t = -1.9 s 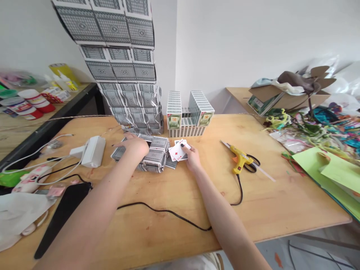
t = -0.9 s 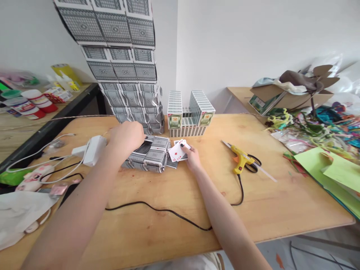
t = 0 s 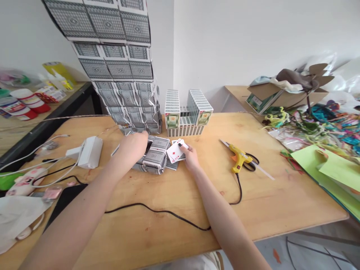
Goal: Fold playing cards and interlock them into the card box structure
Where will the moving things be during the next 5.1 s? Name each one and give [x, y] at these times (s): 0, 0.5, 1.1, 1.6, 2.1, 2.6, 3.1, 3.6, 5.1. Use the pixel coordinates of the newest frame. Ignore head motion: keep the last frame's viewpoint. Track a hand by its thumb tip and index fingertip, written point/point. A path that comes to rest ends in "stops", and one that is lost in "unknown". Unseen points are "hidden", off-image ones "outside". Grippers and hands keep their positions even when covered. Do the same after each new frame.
box made of playing cards: [147, 154] [147, 154] [138, 152] [138, 153] [140, 154] [130, 150] stops
two of diamonds playing card: [175, 153] [181, 150] [185, 148] [186, 148] [185, 148] [182, 151] [183, 148] [186, 147] [173, 158]
playing card with many red pips: hidden hidden hidden hidden hidden [174, 155] [166, 151] [169, 153] [172, 150]
left hand: [139, 143]/[143, 140] [176, 150]/[177, 149] [173, 168]/[177, 157] [175, 174]/[176, 179] [142, 152]/[143, 143] [151, 156]/[146, 143] [173, 162]/[177, 156] [173, 164]/[174, 158] [169, 160]/[168, 163]
right hand: [180, 146]/[179, 146] [184, 143]/[182, 145] [191, 144]/[191, 143] [192, 144]/[191, 143] [190, 144]/[190, 143] [185, 146]/[186, 146] [186, 144]/[186, 146] [192, 146]/[192, 153] [177, 156]/[178, 152]

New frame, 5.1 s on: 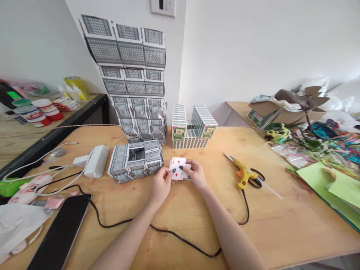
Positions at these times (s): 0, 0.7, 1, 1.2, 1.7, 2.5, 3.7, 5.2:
right hand: [182, 168]/[183, 164] [182, 168]/[181, 168] [182, 168]/[181, 169] [182, 168]/[181, 169] [182, 169]/[182, 170] [182, 170]/[185, 172] [179, 176]/[181, 175] [185, 169]/[180, 169]

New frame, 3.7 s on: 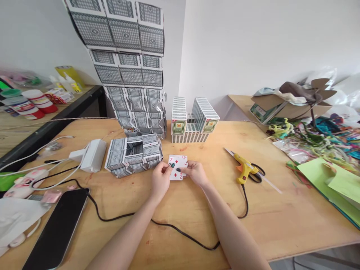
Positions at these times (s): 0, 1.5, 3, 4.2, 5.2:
left hand: [172, 167]/[171, 170] [174, 167]/[169, 175] [178, 173]/[177, 179] [174, 171]/[175, 172] [176, 168]/[176, 172]
right hand: [179, 171]/[180, 170] [184, 164]/[179, 164] [187, 164]/[184, 163] [185, 166]/[180, 163] [184, 161]/[180, 172]

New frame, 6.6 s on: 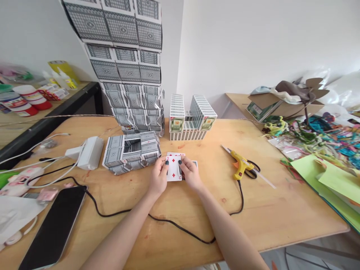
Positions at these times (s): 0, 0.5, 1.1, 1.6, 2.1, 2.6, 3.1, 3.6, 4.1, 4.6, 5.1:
two of diamonds playing card: [174, 168] [174, 168] [174, 168] [173, 170] [174, 170] [173, 174] [174, 173] [173, 175] [174, 176] [172, 174] [178, 168]
left hand: [168, 164]/[169, 158] [168, 164]/[169, 156] [168, 164]/[169, 157] [168, 165]/[171, 162] [167, 165]/[169, 163] [166, 167]/[170, 167] [171, 169]/[175, 164] [171, 162]/[171, 169] [172, 166]/[171, 173] [168, 164]/[168, 172] [173, 171]/[178, 165]
right hand: [179, 162]/[174, 160] [180, 162]/[175, 158] [179, 162]/[175, 160] [178, 163]/[177, 162] [178, 164]/[178, 163] [178, 166]/[179, 165] [178, 162]/[179, 165] [176, 164]/[177, 166] [176, 168]/[175, 169] [180, 168]/[174, 167] [183, 166]/[180, 167]

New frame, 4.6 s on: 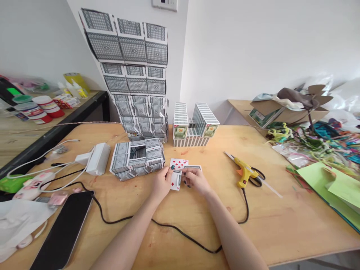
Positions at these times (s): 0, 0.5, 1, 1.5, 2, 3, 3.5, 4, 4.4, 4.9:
two of diamonds playing card: [176, 180] [182, 174] [181, 174] [178, 175] [176, 169] [176, 173] [175, 177] [175, 179] [176, 176] [178, 182]
left hand: [172, 170]/[172, 178] [177, 177]/[182, 172] [177, 176]/[177, 168] [177, 176]/[177, 175] [172, 170]/[172, 164] [168, 171]/[172, 169] [170, 172]/[172, 171] [168, 173]/[171, 172] [170, 170]/[172, 171] [175, 172]/[175, 178]
right hand: [183, 174]/[177, 173] [187, 172]/[183, 173] [188, 168]/[189, 173] [183, 169]/[181, 166] [181, 170]/[184, 167] [180, 171]/[180, 170] [179, 173]/[181, 172] [178, 170]/[177, 175] [181, 169]/[180, 174] [178, 176]/[177, 179]

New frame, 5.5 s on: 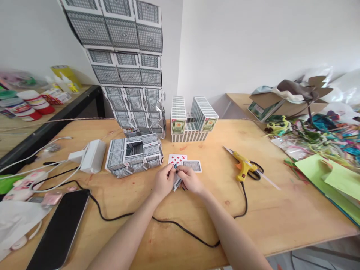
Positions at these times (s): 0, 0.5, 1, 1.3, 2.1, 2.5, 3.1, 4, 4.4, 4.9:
two of diamonds playing card: [177, 181] [176, 180] [174, 175] [173, 169] [179, 166] [180, 169] [189, 161] [180, 164] [179, 167] [179, 169]
gray-backed playing card: hidden hidden hidden hidden hidden hidden [167, 165] [175, 167] [176, 169] [176, 170]
left hand: [175, 169]/[173, 177] [173, 167]/[171, 176] [168, 165]/[168, 173] [170, 166]/[169, 162] [170, 169]/[174, 159] [173, 170]/[177, 162] [170, 167]/[168, 163] [178, 174]/[177, 173] [176, 175]/[176, 172] [179, 176]/[179, 170]
right hand: [177, 173]/[177, 178] [180, 176]/[176, 179] [178, 175]/[173, 175] [176, 169]/[180, 173] [185, 162]/[182, 161] [182, 164]/[177, 166] [192, 157]/[191, 158] [184, 161]/[181, 159] [181, 165]/[179, 160] [180, 167]/[180, 162]

